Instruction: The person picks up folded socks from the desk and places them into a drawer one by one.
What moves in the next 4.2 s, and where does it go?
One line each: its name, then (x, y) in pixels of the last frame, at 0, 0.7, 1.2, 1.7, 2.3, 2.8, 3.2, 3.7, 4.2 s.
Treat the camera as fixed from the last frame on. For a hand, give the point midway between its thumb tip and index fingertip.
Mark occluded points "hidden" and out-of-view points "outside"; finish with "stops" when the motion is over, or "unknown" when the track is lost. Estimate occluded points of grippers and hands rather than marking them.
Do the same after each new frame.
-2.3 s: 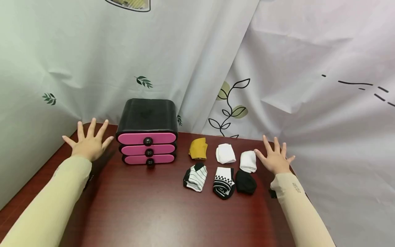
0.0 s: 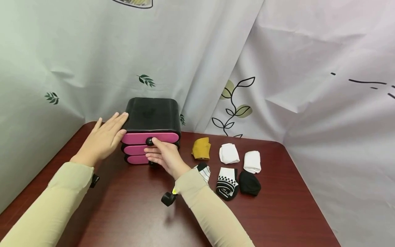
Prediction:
pink drawer with black knob: (150, 139) (149, 143) (148, 148) (148, 154) (148, 159) stops
right hand: (145, 142) (144, 149) (143, 162) (140, 175) (141, 190) (149, 190) (169, 181) (198, 150) (204, 145)

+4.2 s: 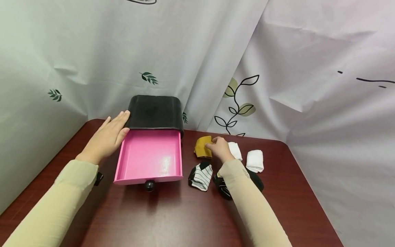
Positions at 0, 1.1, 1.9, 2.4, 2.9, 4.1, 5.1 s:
mustard yellow folded socks: (203, 147) (202, 146) (205, 141) (201, 138) (186, 138) (144, 151) (137, 157)
right hand: (206, 143) (201, 146) (204, 139) (201, 135) (185, 135) (145, 147) (138, 151)

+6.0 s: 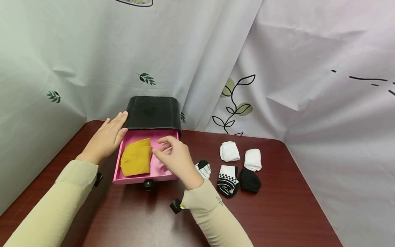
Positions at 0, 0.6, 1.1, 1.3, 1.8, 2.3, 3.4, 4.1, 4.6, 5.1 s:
white socks with thin black stripes: (202, 169) (202, 169) (202, 169) (202, 169) (196, 174) (193, 174) (193, 169) (197, 162) (197, 153) (180, 149)
right hand: (151, 147) (192, 148) (203, 162) (205, 167) (200, 172) (195, 174) (192, 168) (199, 160) (201, 151) (184, 144)

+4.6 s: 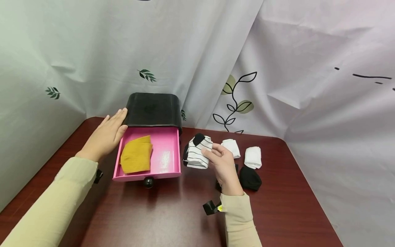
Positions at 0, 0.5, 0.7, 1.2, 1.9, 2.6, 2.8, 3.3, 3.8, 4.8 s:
white socks with thin black stripes: (197, 152) (181, 147) (175, 146) (161, 149) stops
right hand: (201, 149) (185, 142) (178, 140) (164, 141) (165, 141) (166, 145) (169, 145) (167, 160) (151, 191) (140, 188)

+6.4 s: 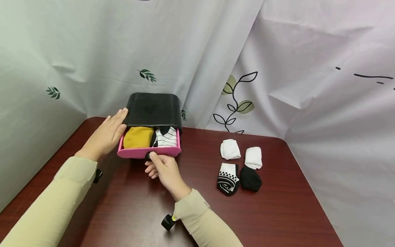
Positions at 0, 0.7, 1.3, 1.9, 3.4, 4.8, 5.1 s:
pink drawer with black knob: (150, 144) (151, 140) (151, 135) stops
pink drawer with black knob: hidden hidden (151, 145) (151, 145) (152, 145) (151, 156) (149, 160)
right hand: (142, 161) (144, 149) (144, 141) (144, 140) (147, 150) (145, 176) (141, 185)

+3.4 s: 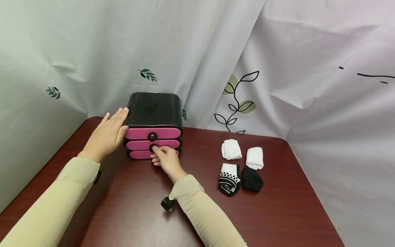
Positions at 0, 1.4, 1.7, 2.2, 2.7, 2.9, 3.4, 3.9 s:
pink drawer with black knob: (152, 145) (152, 157) (150, 160) (150, 166) stops
right hand: (147, 151) (146, 176) (142, 186) (142, 201) (143, 205) (146, 208) (172, 203) (212, 169)

